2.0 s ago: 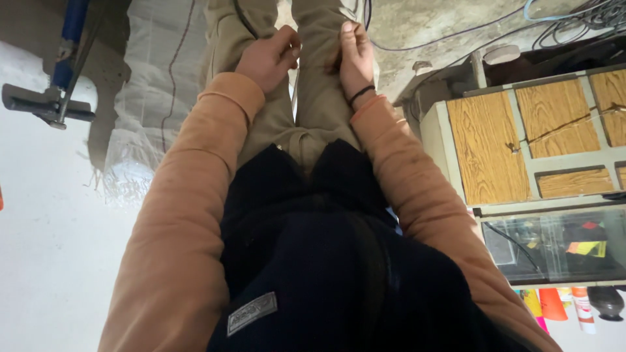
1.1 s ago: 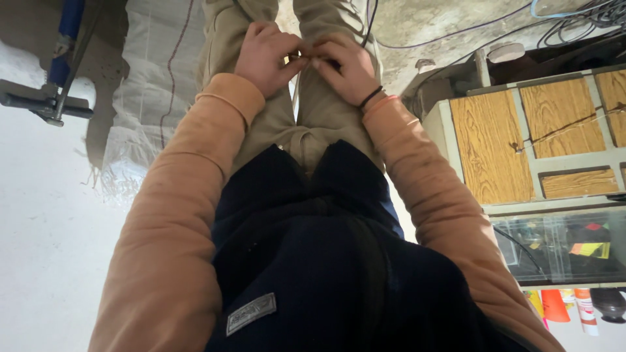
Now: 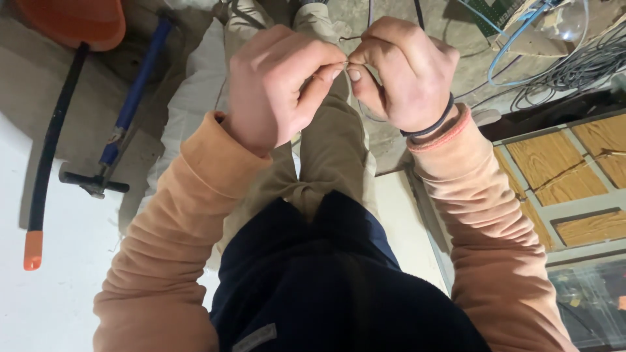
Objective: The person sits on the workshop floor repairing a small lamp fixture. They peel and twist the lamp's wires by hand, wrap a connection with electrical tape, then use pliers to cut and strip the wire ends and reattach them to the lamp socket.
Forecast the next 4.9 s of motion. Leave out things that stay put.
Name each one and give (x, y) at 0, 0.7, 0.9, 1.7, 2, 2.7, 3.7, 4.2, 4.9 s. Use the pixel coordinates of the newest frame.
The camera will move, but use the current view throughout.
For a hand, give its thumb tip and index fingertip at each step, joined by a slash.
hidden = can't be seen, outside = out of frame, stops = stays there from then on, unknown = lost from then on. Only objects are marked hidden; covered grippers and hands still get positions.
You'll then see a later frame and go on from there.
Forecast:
dark lamp cable with stripped ends: (337, 65) (328, 67) (336, 68) (253, 17) (336, 70) (328, 76) (251, 66) (266, 86) (311, 85)
long purple cable: (370, 16) (372, 13) (371, 18) (373, 17) (378, 18) (408, 36) outside stops
left hand: (332, 64)/(335, 60) (328, 72)/(330, 63) (331, 71)/(326, 73) (325, 70)/(327, 65) (326, 72)/(324, 72) (323, 81)/(311, 79) (261, 71)/(257, 67) (295, 91)/(292, 89) (304, 97)/(297, 93)
right hand: (354, 58)/(361, 51) (348, 71)/(364, 51) (346, 72)/(357, 65) (341, 73)/(357, 60) (349, 75)/(357, 61) (349, 83)/(365, 76) (455, 48)/(477, 22) (305, 95)/(311, 89) (421, 87)/(408, 100)

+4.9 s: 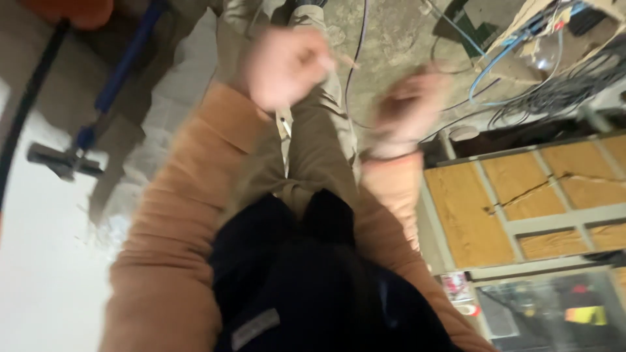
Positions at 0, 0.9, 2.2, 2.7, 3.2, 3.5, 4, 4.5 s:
dark lamp cable with stripped ends: (337, 59) hidden (234, 23) (241, 9) (246, 6) outside outside outside
red-handled pliers: hidden hidden hidden hidden hidden (412, 23) (343, 47) (342, 51)
left hand: (329, 70)/(322, 65) (293, 42)/(291, 56) (242, 71)/(250, 60) (255, 72)/(263, 63) (260, 66)/(261, 64) (313, 26)/(316, 28) (323, 42)/(327, 48) (323, 47)/(327, 53)
right hand: (434, 74)/(420, 86) (306, 18)/(301, 27) unknown

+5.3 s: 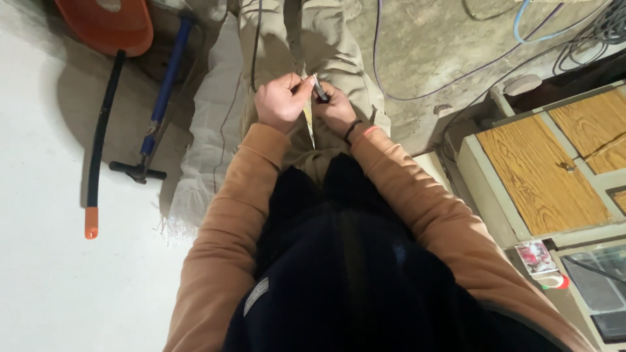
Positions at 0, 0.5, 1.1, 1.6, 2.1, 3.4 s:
dark lamp cable with stripped ends: (255, 49) (255, 49) (274, 33) (257, 36) (255, 51) (262, 47)
red-handled pliers: (321, 93) (324, 88) (347, 83) (350, 56) (321, 71) (328, 90)
left hand: (314, 78)/(304, 89) (300, 72)/(288, 85) (282, 79)/(287, 46) (291, 52)/(299, 51) (310, 82)/(305, 81) (311, 68)/(304, 81)
right hand: (312, 107)/(314, 98) (324, 99)/(324, 91) (338, 104)/(335, 84) (331, 80)/(330, 49) (329, 83)/(314, 54) (323, 108)/(323, 89)

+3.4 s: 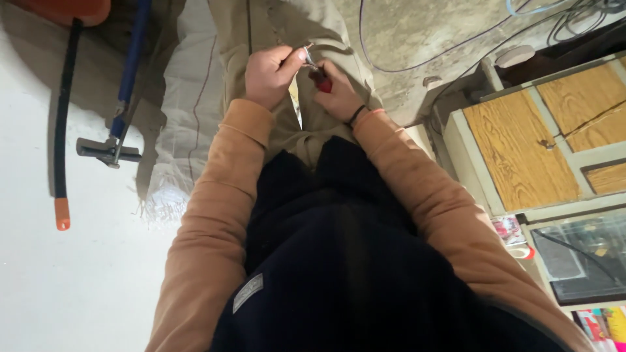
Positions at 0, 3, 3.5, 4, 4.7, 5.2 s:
dark lamp cable with stripped ends: (249, 29) outside outside outside outside outside
left hand: (304, 53)/(295, 67) outside outside outside outside outside

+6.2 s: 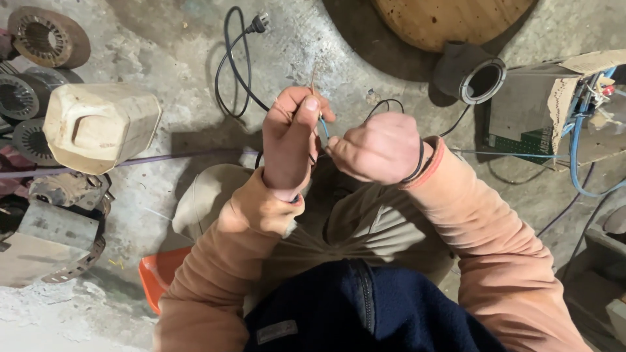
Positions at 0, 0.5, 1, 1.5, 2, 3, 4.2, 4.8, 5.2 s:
dark lamp cable with stripped ends: (259, 158) (262, 157) (259, 153) (258, 151) (242, 153) (232, 140) (237, 128) stops
black power cord with plug: (241, 83) (247, 87) (243, 87) (238, 109) (251, 96) (267, 81) (275, 74) (278, 79) (274, 80)
left hand: (310, 101)/(319, 105) (314, 103)/(323, 108) (325, 99)/(329, 110) (312, 89)/(319, 93) (347, 131)/(347, 109) (317, 111)/(310, 96) (334, 117)/(321, 110) (330, 106)/(322, 109) (328, 108)/(320, 111)
right hand: (330, 141)/(338, 141) (324, 125)/(332, 89) (332, 131)/(334, 126) (326, 162)/(323, 157) (363, 109)/(364, 101) (352, 94)/(352, 92) (346, 87)/(341, 93) (358, 76)/(356, 78) (361, 70)/(357, 72)

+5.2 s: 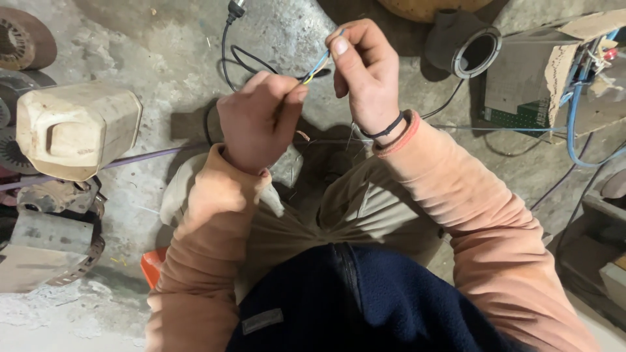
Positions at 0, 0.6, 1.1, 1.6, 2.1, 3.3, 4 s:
dark lamp cable with stripped ends: (207, 119) (213, 124) (210, 122) (218, 118) (220, 117) (217, 114) (218, 112)
left hand: (305, 87)/(297, 91) (301, 84)/(303, 75) (302, 88)/(301, 90) (310, 84)/(318, 82) (300, 80)/(314, 86) (301, 77)/(302, 69) (294, 95)/(304, 83)
right hand: (340, 41)/(337, 44) (319, 75)/(318, 59) (312, 83)/(316, 75) (325, 48)/(327, 50) (323, 51)/(322, 47) (328, 85)/(326, 74) (314, 88)/(319, 78)

